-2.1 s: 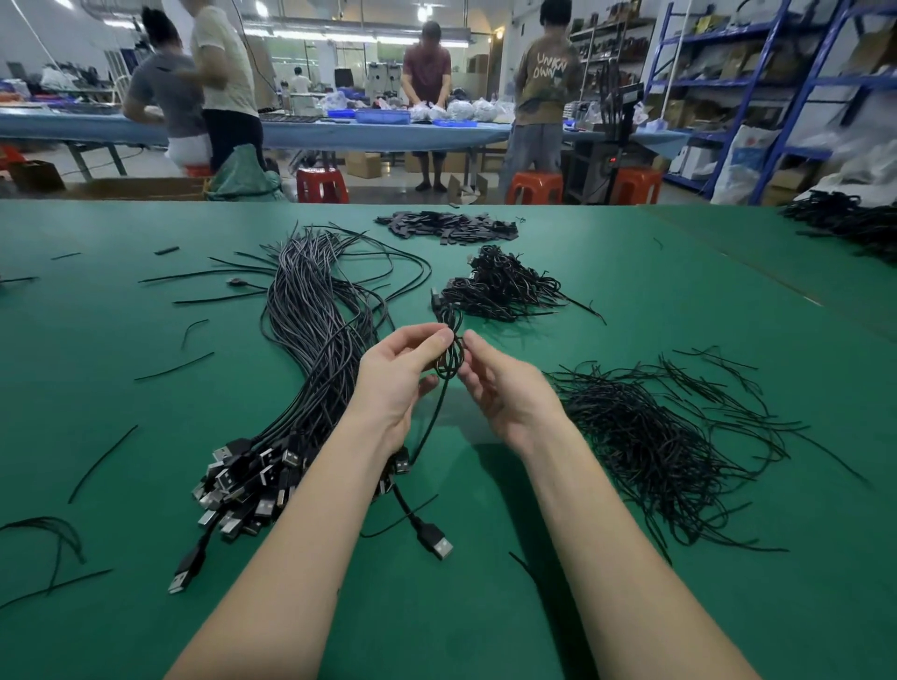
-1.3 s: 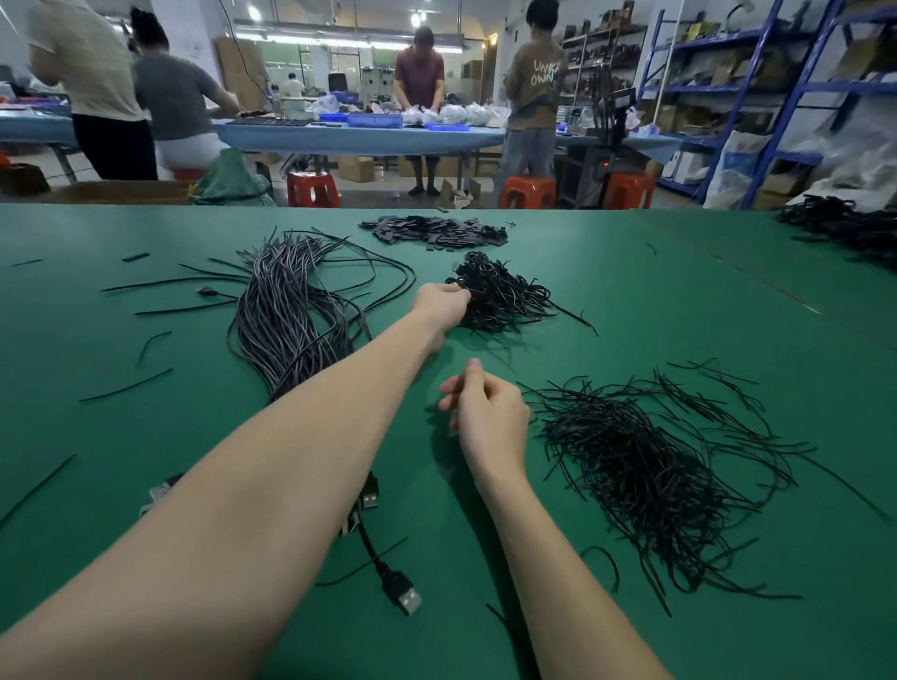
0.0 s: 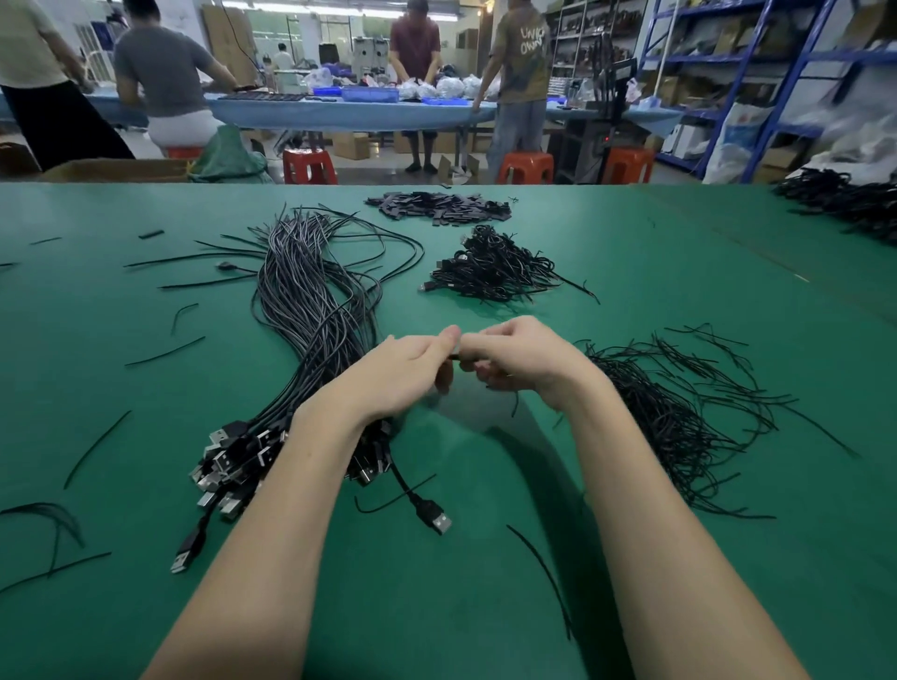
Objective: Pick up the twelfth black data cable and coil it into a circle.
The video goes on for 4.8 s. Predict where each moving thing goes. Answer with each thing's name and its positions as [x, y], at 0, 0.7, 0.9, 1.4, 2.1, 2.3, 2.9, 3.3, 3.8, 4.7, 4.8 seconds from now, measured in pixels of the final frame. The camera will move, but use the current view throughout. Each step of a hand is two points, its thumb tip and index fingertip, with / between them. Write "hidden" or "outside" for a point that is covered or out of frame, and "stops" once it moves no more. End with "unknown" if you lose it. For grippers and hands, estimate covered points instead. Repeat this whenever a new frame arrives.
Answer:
black USB data cable: [455, 358] [443, 263] [443, 258] [462, 324] [461, 363] [465, 341] [443, 360] [414, 308] [419, 317] [445, 284] [448, 289]
left hand: [455, 329]/[451, 377] [453, 278]/[436, 294] [453, 263]/[449, 289] [441, 220]/[445, 261] [456, 244]/[441, 283] [486, 296]/[517, 339] [464, 319]/[495, 361] [405, 265]/[461, 264] [413, 281]/[455, 298] [438, 284]/[453, 301] [439, 286]/[451, 298]
right hand: [453, 355]/[458, 371] [428, 354]/[416, 340] [428, 344]/[442, 367] [454, 332]/[478, 377] [482, 369]/[489, 383] [508, 265]/[510, 273] [503, 306]/[486, 311] [464, 410]/[457, 410] [459, 328]/[439, 339] [466, 305]/[463, 302] [463, 308]/[461, 302]

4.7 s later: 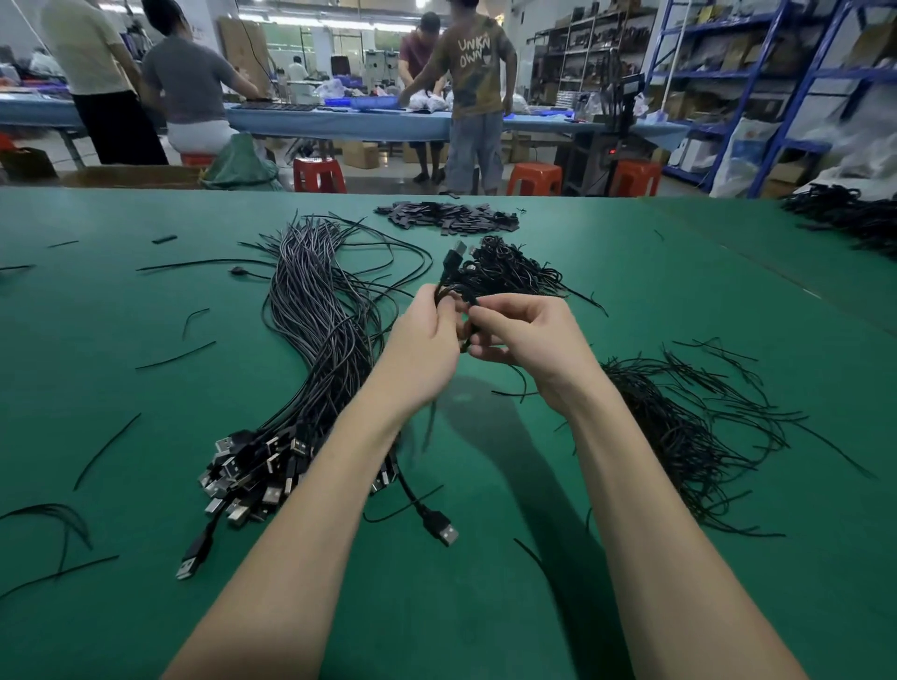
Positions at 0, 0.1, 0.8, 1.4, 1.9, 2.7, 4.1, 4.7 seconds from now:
black USB data cable: [454, 294] [457, 299] [463, 321] [487, 320] [466, 322] [465, 332] [465, 347] [453, 354]
short black cable tie: [512, 394] [512, 394] [512, 394] [512, 394] [518, 395] [472, 330] [490, 341] [467, 332]
left hand: [447, 294]/[462, 311] [448, 296]/[460, 308] [470, 327]/[480, 343] [488, 330]/[486, 332] [449, 328]/[449, 328] [449, 321]/[448, 333] [481, 350]/[480, 335] [465, 323]/[455, 334]
right hand: [475, 315]/[472, 313] [472, 318]/[469, 313] [477, 319]/[473, 311] [482, 314]/[490, 319] [529, 394]/[529, 394] [471, 333]/[461, 334] [484, 346]/[488, 344] [477, 334]/[476, 336]

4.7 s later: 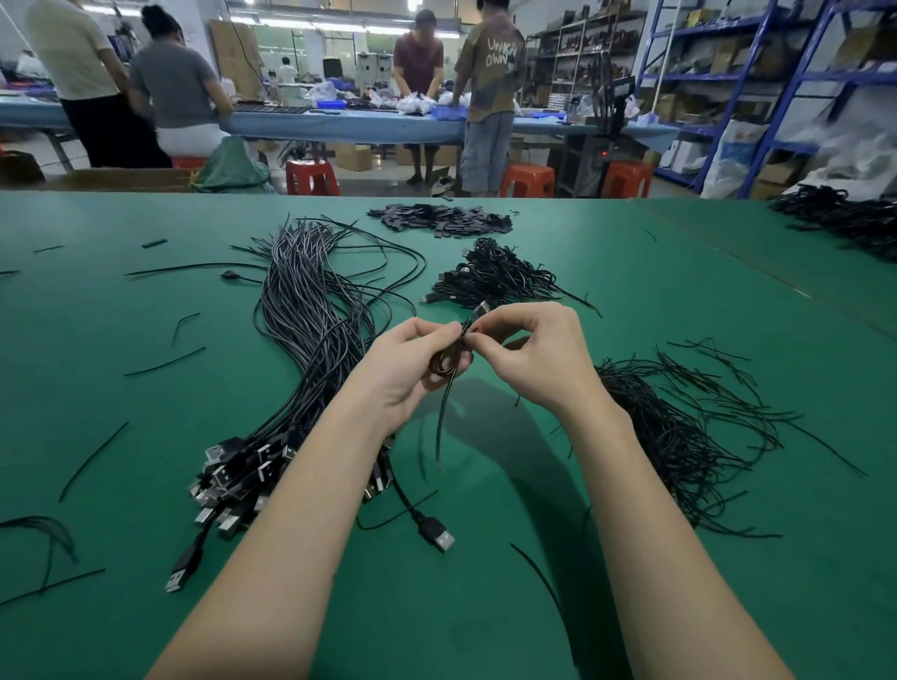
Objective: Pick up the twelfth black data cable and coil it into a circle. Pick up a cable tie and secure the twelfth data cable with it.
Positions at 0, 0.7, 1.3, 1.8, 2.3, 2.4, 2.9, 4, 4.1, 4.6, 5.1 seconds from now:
black USB data cable: [448, 358] [441, 330] [440, 329] [453, 332] [430, 340] [431, 340] [426, 342] [420, 333] [421, 334] [429, 344] [458, 309]
short black cable tie: [464, 336] [447, 315] [449, 312] [469, 318] [445, 321] [445, 321] [436, 324] [440, 318] [442, 322] [444, 325] hidden
left hand: [460, 326]/[451, 337] [454, 309]/[439, 303] [447, 305]/[437, 299] [469, 316]/[451, 303] [442, 313]/[434, 309] [443, 312]/[433, 307] [434, 315]/[430, 315] [430, 315]/[423, 308] [430, 316]/[425, 309] [438, 319]/[439, 320] [459, 293]/[443, 306]
right hand: [473, 336]/[471, 339] [467, 331]/[464, 307] [461, 313]/[465, 299] [467, 328]/[472, 332] [452, 321]/[458, 332] [456, 322]/[458, 342] [438, 329]/[445, 314] [457, 314]/[452, 312] [455, 323]/[445, 317] [451, 321]/[449, 322] [484, 324]/[478, 332]

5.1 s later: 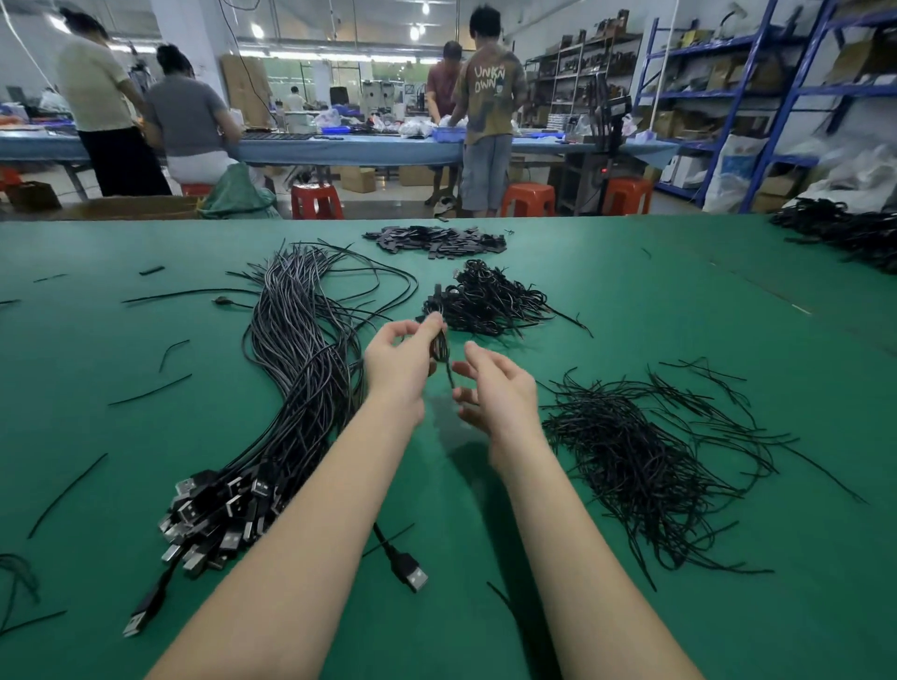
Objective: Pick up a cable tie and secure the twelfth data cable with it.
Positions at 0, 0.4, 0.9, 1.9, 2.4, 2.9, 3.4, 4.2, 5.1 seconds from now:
black USB data cable: [439, 334] [445, 310] [441, 315] hidden hidden hidden hidden hidden hidden
black USB data cable: hidden hidden hidden hidden [382, 427] [468, 320] [423, 387] [460, 345] [448, 350]
left hand: [440, 317]/[424, 331] [453, 315]/[446, 310] [439, 335]/[439, 329] [407, 347]/[427, 372] [388, 336]/[423, 378] [464, 322]/[447, 359] [359, 302]/[362, 334] [441, 336]/[469, 353] [439, 341]/[466, 366]
right hand: [464, 348]/[459, 357] [473, 375]/[469, 397] [470, 375]/[467, 400] [384, 463]/[364, 442] [380, 441]/[388, 443] [469, 317]/[420, 358] [439, 411]/[433, 454] [478, 336]/[478, 341] [482, 327]/[488, 312]

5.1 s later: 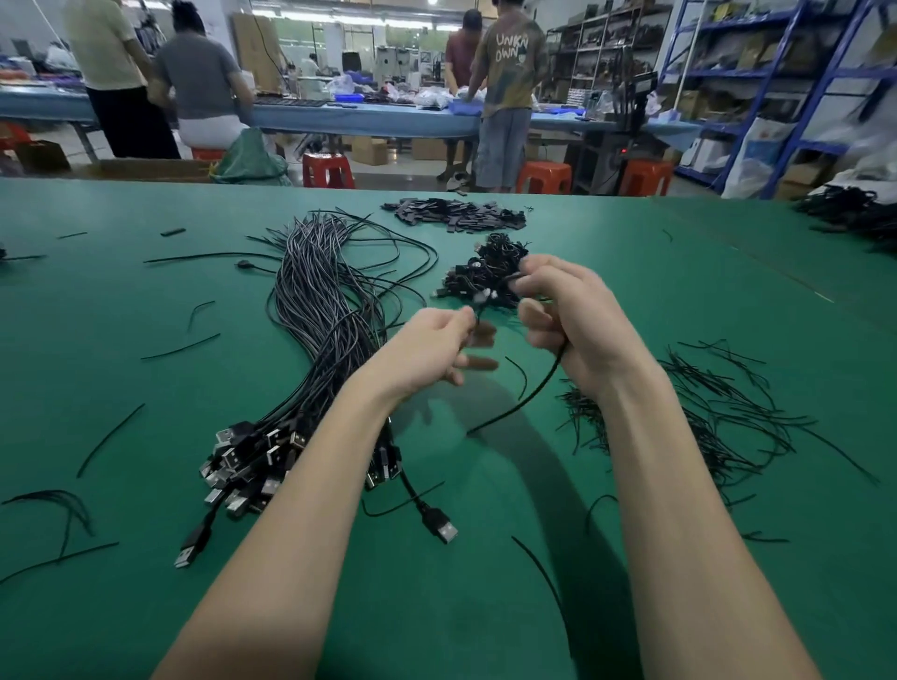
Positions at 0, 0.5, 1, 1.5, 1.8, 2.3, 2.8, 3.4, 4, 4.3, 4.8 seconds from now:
black USB data cable: [479, 317] [447, 329] [459, 308] [456, 339] [413, 297] [454, 353] [462, 327] [469, 344] [476, 328] [478, 318] [469, 342]
left hand: [470, 308]/[494, 335] [454, 290]/[491, 313] [448, 293]/[473, 327] [461, 308]/[477, 336] [390, 255]/[401, 269] [458, 323]/[482, 353] [440, 286]/[434, 307] [458, 291]/[460, 323] [472, 309]/[480, 328] [465, 310]/[473, 326] [461, 311]/[473, 325]
right hand: [516, 295]/[525, 280] [500, 363]/[493, 352] [482, 334]/[468, 318] [533, 305]/[531, 286] [543, 349]/[538, 330] [503, 288]/[489, 269] [472, 353]/[458, 349] [482, 323]/[478, 327] [490, 316]/[482, 312] [492, 312]/[476, 307] [475, 334]/[477, 344]

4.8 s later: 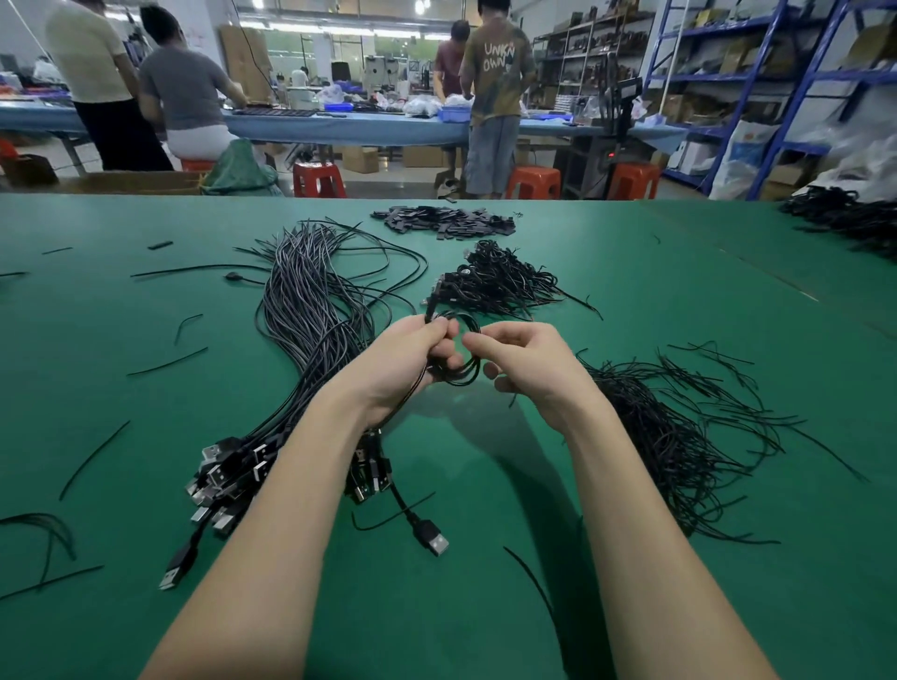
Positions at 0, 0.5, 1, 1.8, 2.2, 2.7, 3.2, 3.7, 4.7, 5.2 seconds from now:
black USB data cable: [457, 351] [456, 338] [476, 334] [457, 335] [451, 333] [461, 344] [461, 341] [504, 408] [458, 339] [456, 346]
short black cable tie: [512, 401] hidden hidden [506, 373] [503, 336] [448, 332] [476, 347] [500, 384] [477, 326] [473, 331]
left hand: [448, 320]/[459, 333] [447, 333]/[478, 337] [475, 339]/[481, 364] [439, 345]/[439, 343] [437, 344]/[435, 341] [450, 336]/[448, 347] [455, 327]/[445, 340] [494, 397]/[481, 401] [481, 334]/[486, 349] [473, 327]/[467, 323]
right hand: [463, 342]/[464, 353] [465, 335]/[454, 325] [473, 302]/[480, 319] [507, 375]/[521, 381] [500, 339]/[494, 355] [468, 344]/[459, 343] [476, 351]/[477, 347] [499, 387]/[493, 360] [480, 327]/[477, 325] [467, 335]/[467, 330]

